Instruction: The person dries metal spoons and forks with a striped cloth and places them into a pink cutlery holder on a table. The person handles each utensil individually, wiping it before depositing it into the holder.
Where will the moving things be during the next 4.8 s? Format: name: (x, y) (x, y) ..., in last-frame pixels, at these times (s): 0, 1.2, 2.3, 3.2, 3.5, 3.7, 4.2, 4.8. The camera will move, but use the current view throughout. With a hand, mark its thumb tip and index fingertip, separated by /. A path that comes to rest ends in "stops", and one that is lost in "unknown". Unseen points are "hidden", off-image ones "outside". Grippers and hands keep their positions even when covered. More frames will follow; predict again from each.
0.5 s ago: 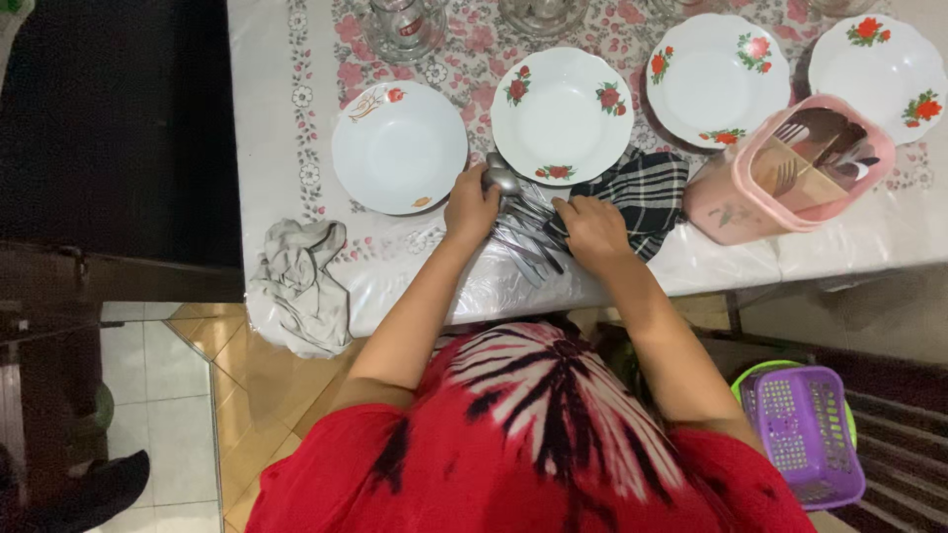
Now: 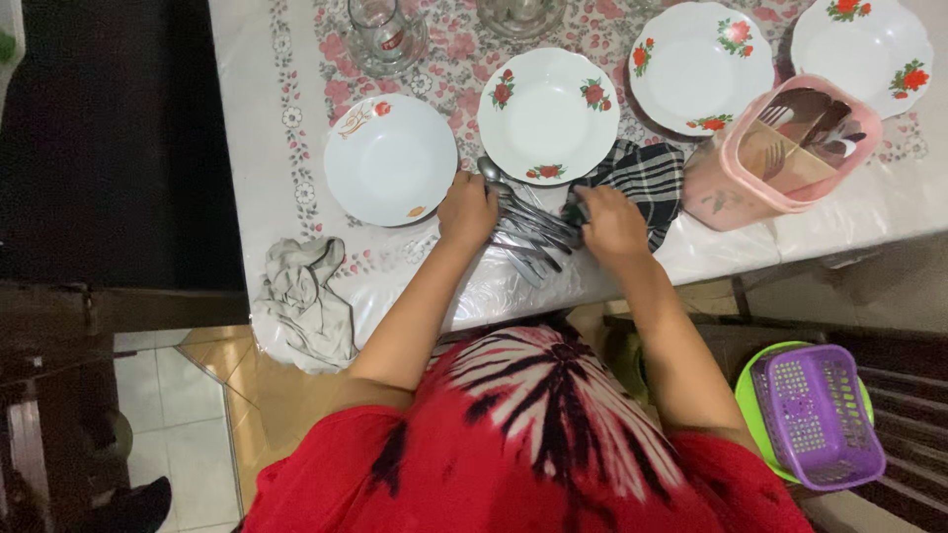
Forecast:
black striped cloth: (640, 185) (687, 238) (720, 205) (723, 201) (698, 201) (695, 193) (663, 151) (662, 150)
metal spoon: hidden hidden hidden hidden outside (663, 76) (687, 167) (719, 126)
left hand: (495, 193)/(482, 186) (718, 155)/(724, 138) (825, 113)/(840, 53) (878, 55)/(885, 44) outside (669, 78)/(670, 53) (672, 188)/(665, 197) (672, 179)/(667, 187)
right hand: (588, 224)/(580, 188) (764, 209)/(753, 207) (792, 168)/(807, 156) (802, 171)/(803, 151) (758, 180)/(760, 161) (795, 163)/(755, 151) (708, 148)/(712, 144) (702, 150)/(695, 136)

